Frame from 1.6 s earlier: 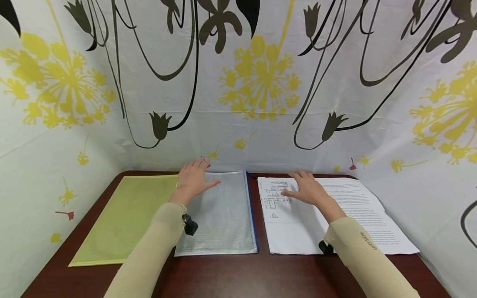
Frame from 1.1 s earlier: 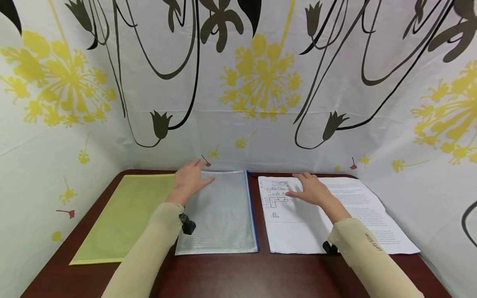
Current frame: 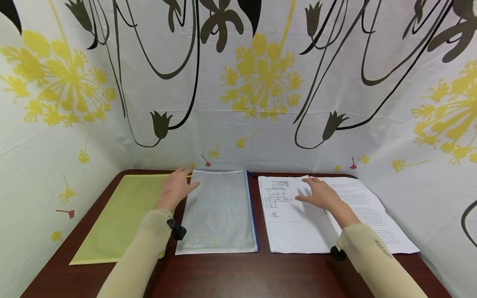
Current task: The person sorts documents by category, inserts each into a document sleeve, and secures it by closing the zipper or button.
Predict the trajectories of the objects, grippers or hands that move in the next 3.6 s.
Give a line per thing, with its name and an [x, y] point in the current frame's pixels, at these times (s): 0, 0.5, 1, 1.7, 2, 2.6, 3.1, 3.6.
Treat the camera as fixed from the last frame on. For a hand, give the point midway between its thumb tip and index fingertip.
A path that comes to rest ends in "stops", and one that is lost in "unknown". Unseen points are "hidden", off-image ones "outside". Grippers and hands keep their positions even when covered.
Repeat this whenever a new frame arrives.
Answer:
left hand: [199, 177] [194, 181] [188, 184] [185, 188] [183, 189] [179, 190] [180, 193] [179, 201]
right hand: [303, 188] [311, 192] [318, 196] [336, 197] [346, 198] [370, 206] [383, 212] [386, 217]

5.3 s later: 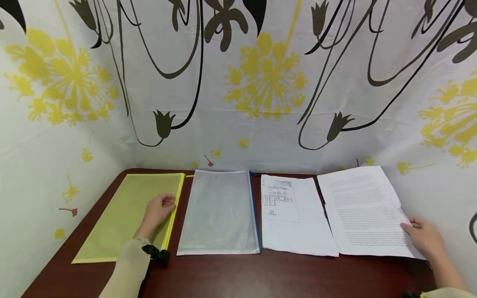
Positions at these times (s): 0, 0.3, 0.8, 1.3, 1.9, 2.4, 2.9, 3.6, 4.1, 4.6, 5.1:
white printed text document: [365, 211] [368, 200] [349, 192] [323, 188] [304, 187] [287, 194] [270, 197] [246, 203] [234, 205] [224, 205] [217, 205]
left hand: [179, 203] [177, 202] [175, 202] [174, 201] [172, 200] [171, 199] stops
right hand: [410, 222] [416, 212] [391, 204] [360, 200] [339, 196] [324, 196] [307, 194] [284, 194] [271, 195] [261, 194] [253, 193]

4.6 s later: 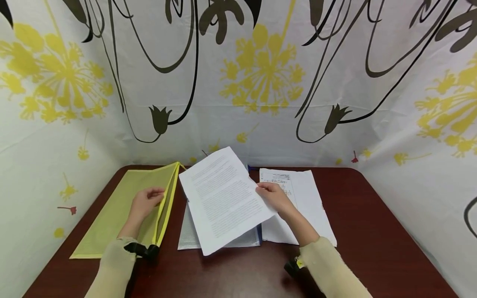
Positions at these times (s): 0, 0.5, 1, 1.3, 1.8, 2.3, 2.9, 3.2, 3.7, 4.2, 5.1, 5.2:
white printed text document: [224, 199] [216, 200] [212, 197] [210, 197] [206, 198] [201, 198] [195, 199] [192, 200] [188, 202] [184, 203] [181, 204] [181, 204]
right hand: [260, 188] [252, 187] [245, 189] [242, 189] [238, 190] [234, 194] [228, 198] [224, 200] [220, 203] [215, 203] [210, 205] [210, 205]

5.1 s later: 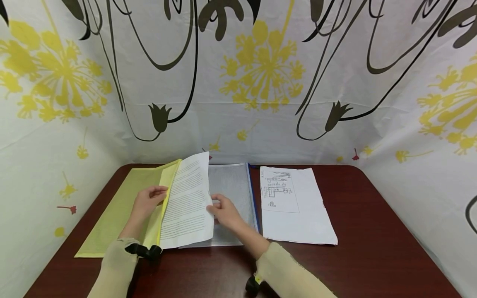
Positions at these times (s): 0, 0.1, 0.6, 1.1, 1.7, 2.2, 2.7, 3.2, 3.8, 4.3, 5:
white printed text document: [181, 203] [181, 203] [181, 204] [181, 203] [179, 203] [175, 203] [175, 202] [173, 203] [171, 203] [170, 204] [166, 204]
right hand: [211, 203] [210, 203] [213, 193] [213, 186] [212, 189] [209, 190] [208, 192] [206, 193] [203, 194] [201, 195] [199, 195]

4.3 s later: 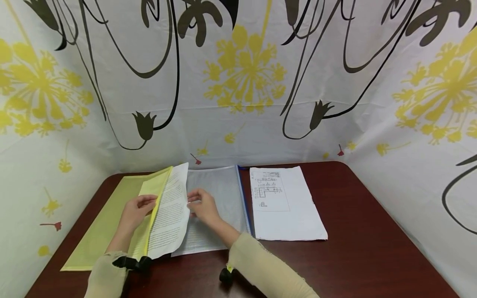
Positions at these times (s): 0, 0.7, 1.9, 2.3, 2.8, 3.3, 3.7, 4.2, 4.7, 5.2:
white printed text document: [160, 212] [156, 213] [148, 214] [144, 215] [138, 215] [133, 218] [130, 218] stops
right hand: [192, 201] [189, 201] [182, 205] [179, 205] [175, 206] [171, 207] [167, 209] [164, 211] [166, 210] [169, 209]

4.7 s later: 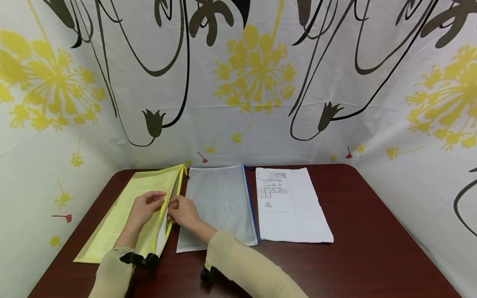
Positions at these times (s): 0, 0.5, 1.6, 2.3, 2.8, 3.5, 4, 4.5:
left hand: [169, 195] [170, 196] [170, 196] [173, 199] [176, 203] [180, 206] [182, 195] [182, 186]
right hand: [172, 207] [175, 206] [188, 193] [198, 185] [201, 185] [203, 185] [202, 184] [201, 181]

